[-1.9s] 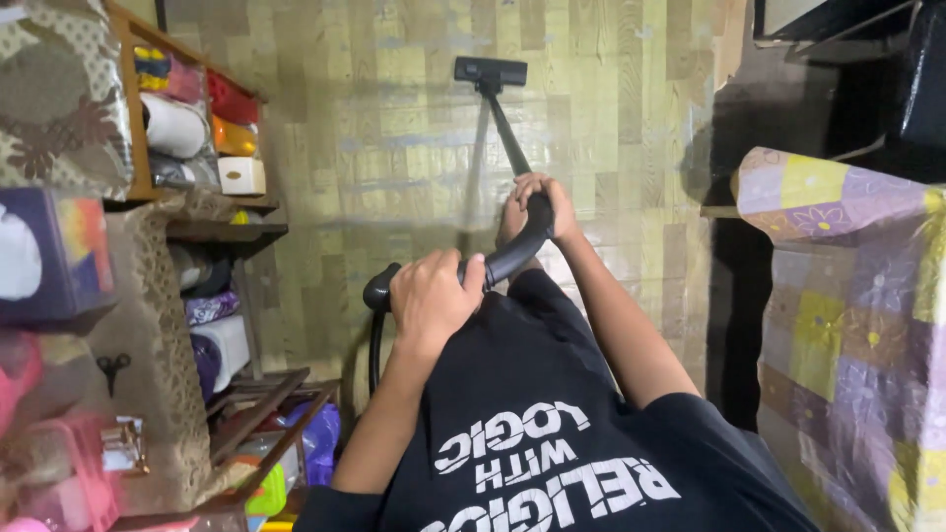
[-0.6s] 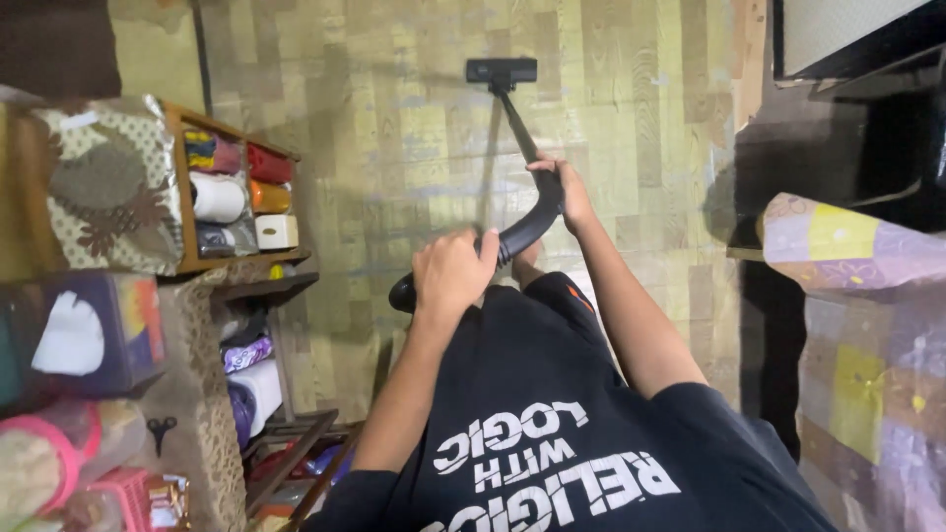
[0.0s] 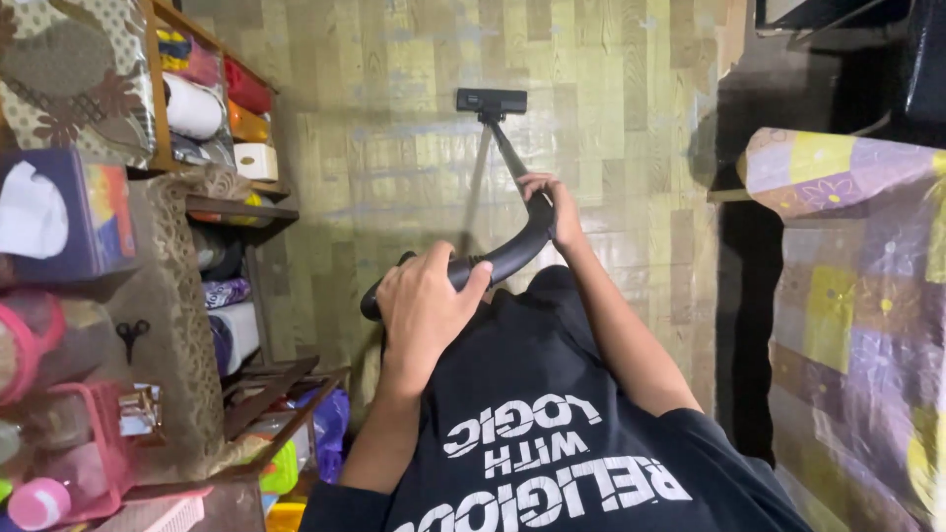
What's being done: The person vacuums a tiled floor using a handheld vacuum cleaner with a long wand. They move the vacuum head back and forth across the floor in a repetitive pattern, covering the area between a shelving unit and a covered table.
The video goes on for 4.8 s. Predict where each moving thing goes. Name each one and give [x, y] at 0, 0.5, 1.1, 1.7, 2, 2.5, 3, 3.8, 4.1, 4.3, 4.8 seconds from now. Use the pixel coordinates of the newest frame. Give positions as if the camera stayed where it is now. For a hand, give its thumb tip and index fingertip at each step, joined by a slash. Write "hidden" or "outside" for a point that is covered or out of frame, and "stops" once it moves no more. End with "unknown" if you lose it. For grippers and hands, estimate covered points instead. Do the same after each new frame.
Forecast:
black vacuum wand with floor head and hose: [517, 167] [612, 271] [655, 268] [634, 92] [642, 9] outside outside [605, 102] [622, 162] [629, 209] [579, 277]
left hand: [485, 268]/[450, 261] [581, 376]/[549, 371] [643, 369]/[613, 376] [625, 175]/[593, 181] [635, 83]/[600, 95] outside outside [579, 187]/[549, 199] [598, 260]/[570, 263] [617, 321]/[586, 311] [556, 406]/[533, 402]
right hand: [534, 192]/[524, 196] [616, 267]/[595, 289] [633, 274]/[632, 282] [644, 118]/[616, 129] [654, 47]/[628, 59] outside outside [627, 122]/[595, 144] [639, 178]/[607, 197] [636, 222]/[613, 237] [582, 295]/[571, 308]

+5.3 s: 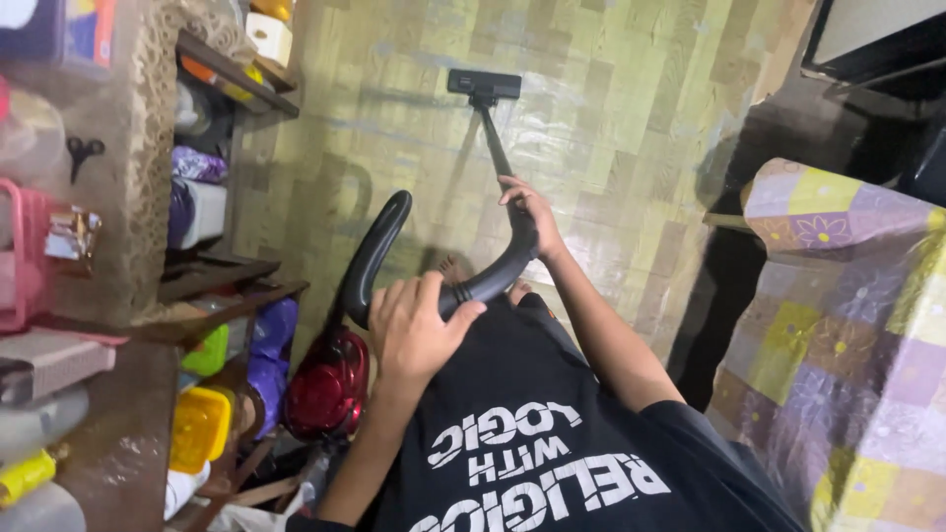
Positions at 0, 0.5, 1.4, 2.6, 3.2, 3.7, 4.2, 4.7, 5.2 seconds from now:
black vacuum wand with floor head and hose: [503, 168] [498, 122] outside outside outside [533, 25] [483, 153] [489, 157] [558, 52]
left hand: [484, 304]/[439, 284] [460, 235]/[429, 228] outside outside outside [473, 96]/[447, 113] [389, 228]/[374, 233] [393, 226]/[379, 230] [480, 142]/[459, 139]
right hand: [514, 197]/[510, 203] [519, 159]/[501, 157] outside outside outside [549, 55]/[520, 74] [496, 176]/[471, 192] [495, 216]/[480, 192] [565, 85]/[530, 103]

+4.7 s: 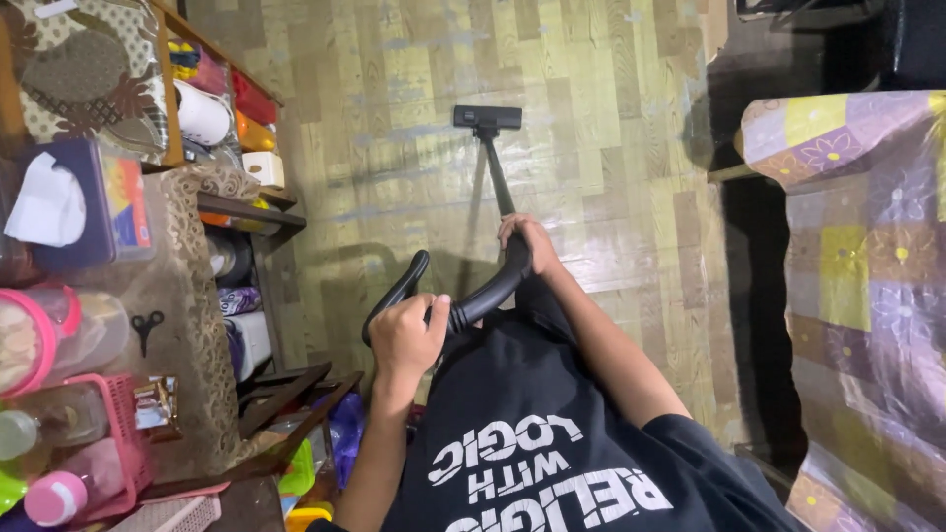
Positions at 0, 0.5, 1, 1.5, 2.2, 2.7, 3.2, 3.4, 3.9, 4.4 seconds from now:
black vacuum wand with floor head and hose: [506, 205] [532, 96] outside outside outside outside [552, 106] [537, 161] [517, 230] [516, 148]
left hand: [447, 297]/[434, 306] [496, 197]/[476, 201] [511, 43]/[492, 62] outside outside [515, 76]/[500, 104] [517, 191]/[499, 216] [504, 262]/[488, 277] [509, 343]/[491, 349] [507, 249]/[490, 268]
right hand: [528, 254]/[504, 238] [546, 119]/[521, 146] outside/[538, 12] outside outside [587, 14]/[554, 22] [569, 129]/[544, 134] [557, 181]/[528, 184] [542, 243]/[516, 244] [535, 165]/[511, 167]

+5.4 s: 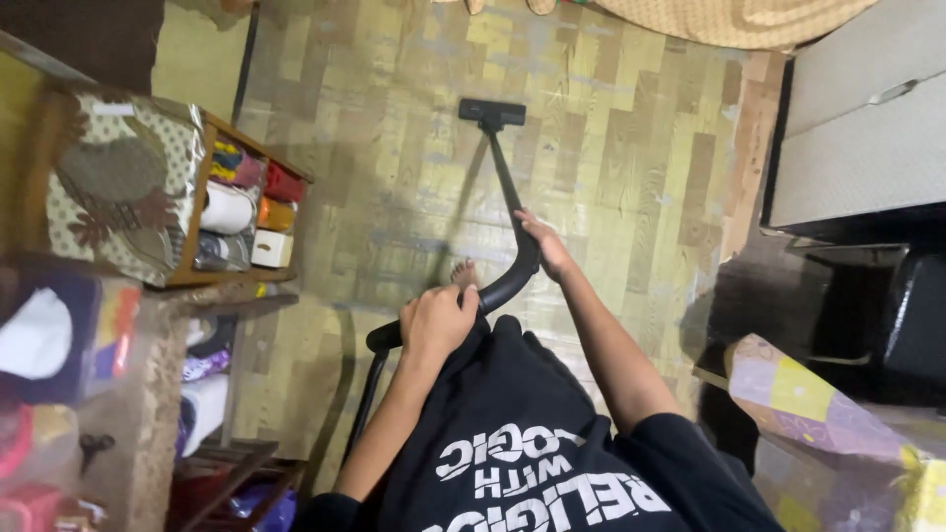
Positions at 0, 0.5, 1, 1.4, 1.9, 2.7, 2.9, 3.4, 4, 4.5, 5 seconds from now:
black vacuum wand with floor head and hose: [513, 202] [507, 125] [516, 199] [535, 319] [536, 410] [497, 507] [510, 485] [565, 390] [593, 235] [611, 154] [610, 216]
left hand: [473, 289]/[458, 304] [459, 199]/[446, 221] [464, 267]/[448, 288] [488, 412]/[465, 426] [469, 519]/[450, 512] outside outside [494, 497]/[480, 488] [535, 311]/[516, 317] [546, 201]/[527, 215] [557, 267]/[536, 275]
right hand: [523, 220]/[513, 209] [520, 151]/[509, 139] [529, 214]/[510, 212] [548, 323]/[526, 327] [541, 407]/[518, 418] [485, 510]/[489, 502] [509, 484]/[503, 481] [550, 398]/[549, 394] [605, 256]/[578, 262] [624, 181]/[610, 165] [619, 239]/[603, 226]

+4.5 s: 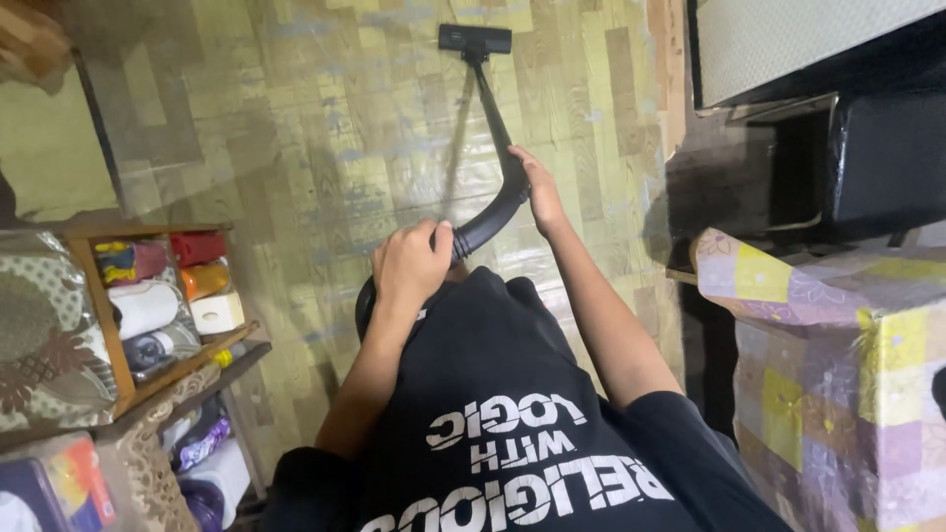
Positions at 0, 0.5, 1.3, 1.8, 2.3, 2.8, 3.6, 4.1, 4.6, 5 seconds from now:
black vacuum wand with floor head and hose: [501, 140] [521, 210] [560, 416] [521, 529] outside outside outside outside [578, 519] [580, 530]
left hand: [447, 227]/[436, 241] [478, 300]/[464, 304] outside/[505, 531] outside outside outside outside outside outside outside
right hand: [528, 156]/[510, 141] [542, 219]/[523, 208] [539, 419]/[545, 397] [501, 504]/[509, 504] outside outside [570, 509]/[577, 520] [594, 491]/[561, 486] [552, 471]/[556, 477] [554, 481]/[559, 485]

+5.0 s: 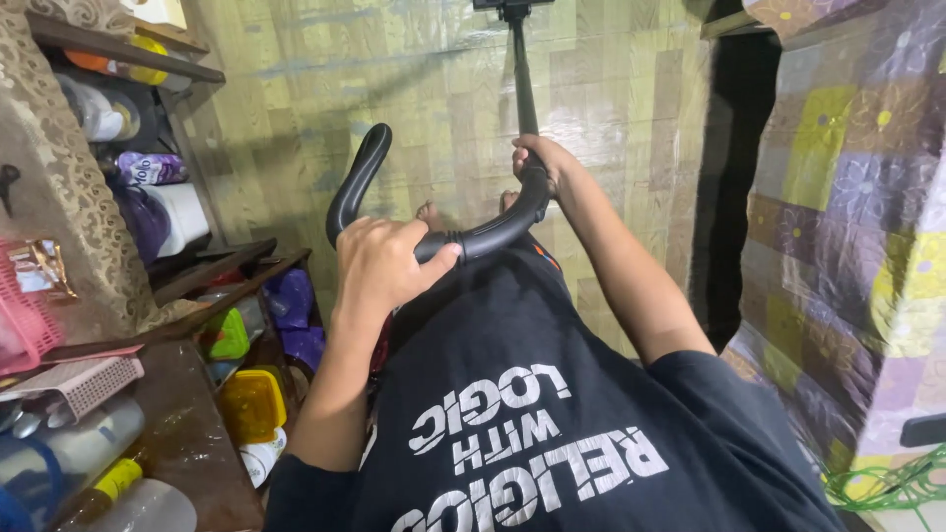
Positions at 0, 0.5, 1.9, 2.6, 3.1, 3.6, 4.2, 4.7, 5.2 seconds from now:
black vacuum wand with floor head and hose: [528, 124] [524, 126] [533, 78] outside outside outside outside outside [474, 58]
left hand: [456, 248]/[418, 244] [439, 239]/[410, 236] [453, 215]/[428, 226] [356, 4]/[323, 34] outside outside outside outside [375, 169]/[360, 177]
right hand: [513, 139]/[519, 146] [540, 130]/[544, 100] [507, 125]/[520, 122] outside outside outside outside outside [481, 89]/[462, 125]

